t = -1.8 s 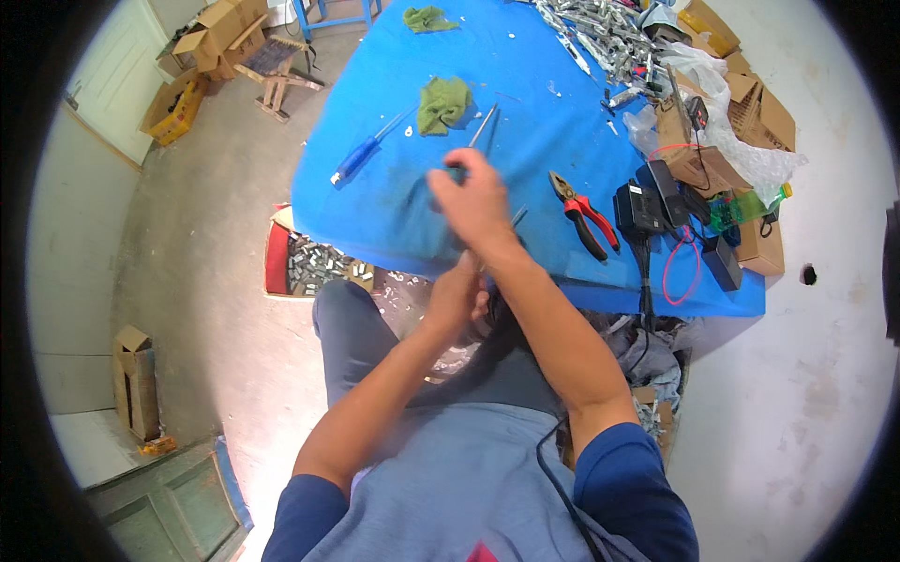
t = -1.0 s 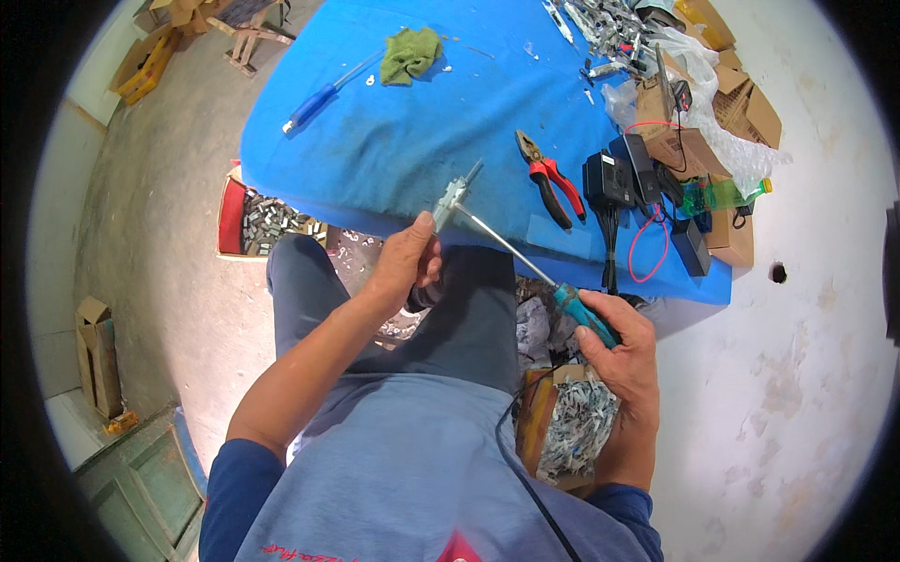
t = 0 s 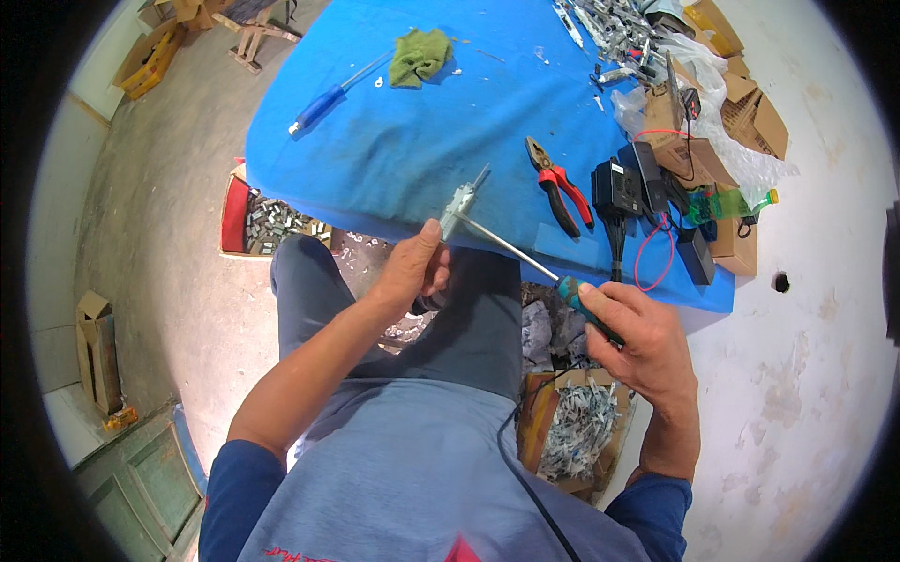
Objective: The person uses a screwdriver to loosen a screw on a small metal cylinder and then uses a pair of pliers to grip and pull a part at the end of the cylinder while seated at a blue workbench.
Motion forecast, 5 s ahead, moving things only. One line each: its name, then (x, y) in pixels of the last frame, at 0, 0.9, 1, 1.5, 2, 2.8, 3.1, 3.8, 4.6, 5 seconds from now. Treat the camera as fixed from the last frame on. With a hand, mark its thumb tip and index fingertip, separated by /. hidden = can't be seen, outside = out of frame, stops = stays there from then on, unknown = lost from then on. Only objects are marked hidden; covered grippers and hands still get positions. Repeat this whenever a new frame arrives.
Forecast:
teal-handled screwdriver: (546, 271) (544, 275) (544, 275) (546, 265) (536, 266) (535, 256) (539, 247) (511, 266) (506, 270) (498, 270)
small silver metal cylinder: (457, 209) (453, 208) (453, 209) (449, 205) (446, 202) (441, 201) (442, 198) (432, 193) stops
left hand: (431, 219)/(441, 262) (429, 221)/(439, 265) (429, 220)/(438, 265) (430, 220)/(435, 266) (428, 218)/(431, 264) (417, 213)/(413, 262) (417, 210)/(415, 260) (410, 202)/(405, 252) (414, 208)/(412, 257) (415, 209)/(416, 258)
right hand: (593, 328)/(586, 291) (587, 325)/(584, 293) (587, 325)/(582, 294) (587, 317)/(585, 282) (571, 315)/(565, 279) (575, 298)/(570, 265) (585, 282)/(572, 248) (536, 303)/(538, 274) (528, 309)/(524, 276) (519, 314)/(515, 280)

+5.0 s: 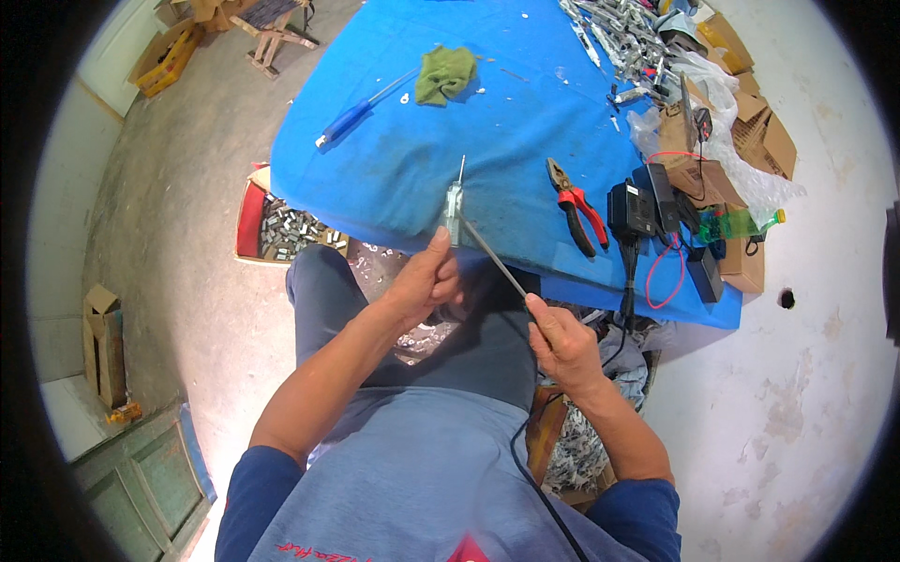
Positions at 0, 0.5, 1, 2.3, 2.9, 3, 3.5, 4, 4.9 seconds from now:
small silver metal cylinder: (453, 209) (456, 214) (446, 227) stops
left hand: (440, 225)/(439, 273) (434, 226)/(425, 270) (413, 212)/(408, 258) (413, 216)/(414, 259) (420, 222)/(421, 266) (420, 223)/(423, 268) (417, 221)/(416, 268) (415, 220)/(411, 262) (416, 218)/(409, 260)
right hand: (536, 329)/(533, 297) (562, 324)/(552, 290) (563, 316)/(549, 286) (563, 319)/(552, 295) (559, 325)/(552, 293) (557, 326)/(550, 294) (562, 318)/(553, 288) (546, 323)/(536, 301) (546, 320)/(534, 294)

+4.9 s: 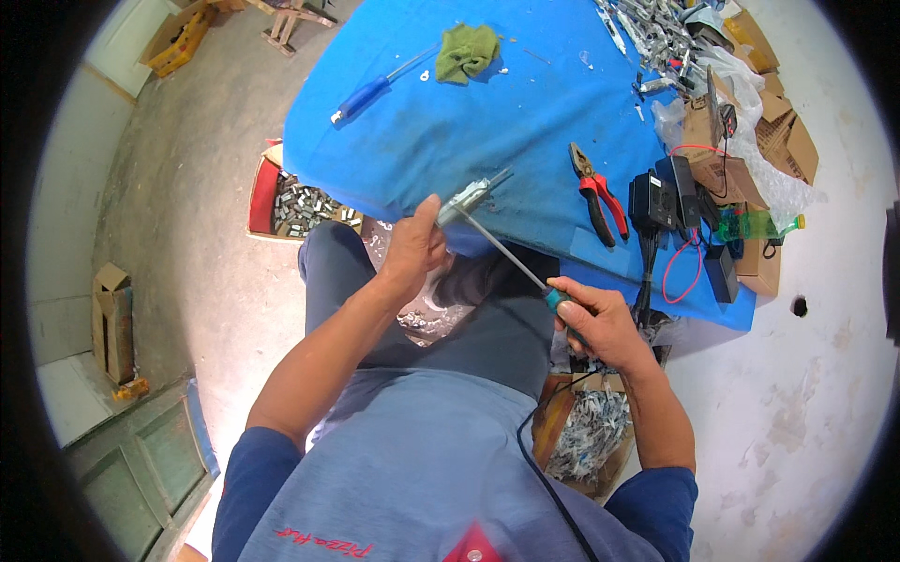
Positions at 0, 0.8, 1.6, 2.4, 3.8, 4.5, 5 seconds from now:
teal-handled screwdriver: (536, 280) (597, 269) (503, 187) (472, 220) (549, 300) (554, 288) (549, 283)
small silver metal cylinder: (463, 202) (472, 209) (480, 226) (500, 262) (483, 207) (483, 203) (478, 196)
left hand: (433, 197)/(424, 240) (439, 204)/(431, 245) (442, 242)/(456, 293) (483, 267)/(467, 298) (480, 227)/(459, 254) (491, 222)/(476, 258) (489, 217)/(477, 255)
right hand: (562, 308)/(551, 280) (616, 308)/(614, 280) (490, 246)/(493, 235) (525, 260)/(518, 247) (576, 345)/(570, 312) (577, 333)/(579, 299) (565, 330)/(570, 294)

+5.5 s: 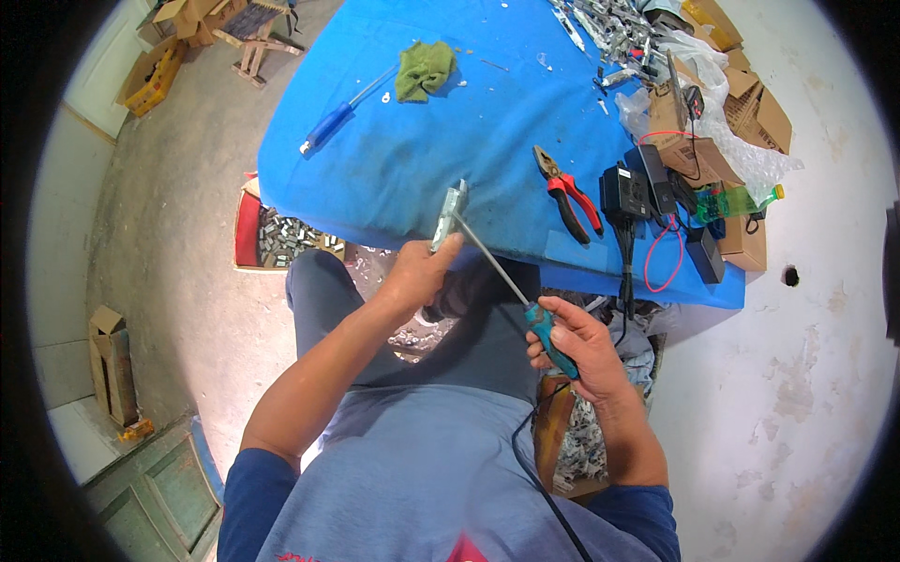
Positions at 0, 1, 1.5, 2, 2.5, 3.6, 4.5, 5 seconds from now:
teal-handled screwdriver: (520, 296) (559, 277) (469, 203) (451, 211) (445, 218) (489, 229) (525, 323) (519, 320)
small silver metal cylinder: (447, 216) (444, 215) (431, 244) (435, 257) (440, 259) (454, 240) (455, 224) (452, 224)
left hand: (462, 233)/(442, 274) (442, 227)/(430, 276) (410, 250)/(414, 303) (417, 265)/(431, 320) (422, 266)/(448, 326) (428, 255)/(431, 294) (428, 233)/(415, 275) (424, 235)/(412, 277)
right hand: (555, 325)/(544, 297) (575, 317)/(571, 289) (463, 246)/(465, 232) (440, 264)/(455, 238) (448, 271)/(457, 239) (481, 271)/(487, 251) (541, 369)/(546, 339) (538, 363)/(538, 333)

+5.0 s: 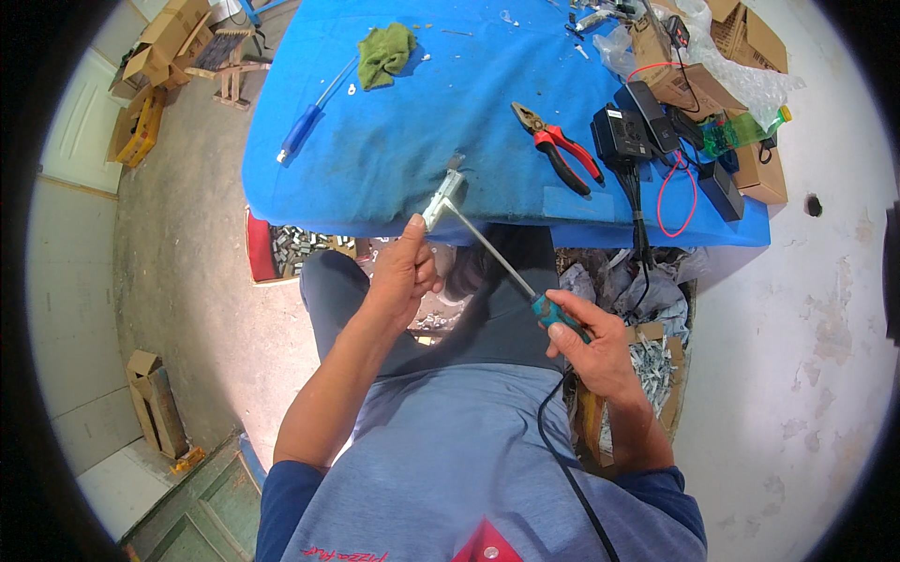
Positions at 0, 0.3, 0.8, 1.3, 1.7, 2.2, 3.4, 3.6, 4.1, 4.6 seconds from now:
teal-handled screwdriver: (526, 287) (532, 287) (547, 288) (537, 285) (533, 284) (530, 272) (503, 264) (505, 264) (503, 263) (499, 259)
small silver metal cylinder: (440, 200) (442, 200) (445, 202) (446, 201) (444, 200) (437, 194) (424, 185) (426, 184) (420, 191) (420, 182)
right hand: (552, 330)/(549, 298) (556, 328)/(555, 296) (577, 326)/(570, 297) (569, 325)/(564, 295) (563, 326)/(559, 294) (563, 306)/(554, 280) (525, 303)/(523, 271) (528, 302)/(529, 269) (538, 295)/(524, 269) (531, 292)/(520, 263)

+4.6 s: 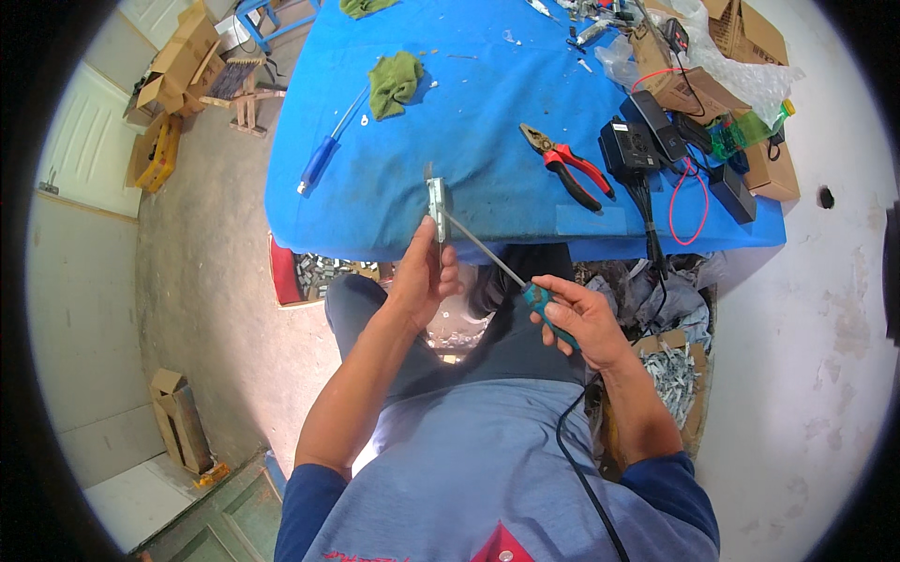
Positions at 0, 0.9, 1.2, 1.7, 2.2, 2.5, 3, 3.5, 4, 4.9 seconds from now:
teal-handled screwdriver: (516, 278) (515, 263) (516, 276) (542, 258) (527, 260) (516, 226) (477, 220) (469, 205) (427, 209) (568, 285)
small silver metal cylinder: (437, 207) (437, 196) (443, 206) (455, 211) (460, 214) (462, 217) (464, 250) (485, 246) (453, 233) (469, 217)
left hand: (426, 216)/(440, 260) (432, 206)/(429, 256) (434, 220)/(433, 269) (445, 224)/(439, 274) (458, 232)/(455, 277) (467, 233)/(474, 281) (465, 269)/(493, 322) (408, 242)/(454, 286) (423, 238)/(438, 269) (428, 225)/(440, 255)
right hand: (548, 309)/(537, 281) (539, 301)/(538, 268) (547, 311)/(537, 288) (560, 304)/(559, 275) (545, 298)/(530, 280) (509, 268)/(510, 251) (476, 265)/(479, 245) (500, 255)/(494, 222) (475, 227)/(457, 197) (598, 326)/(590, 286)

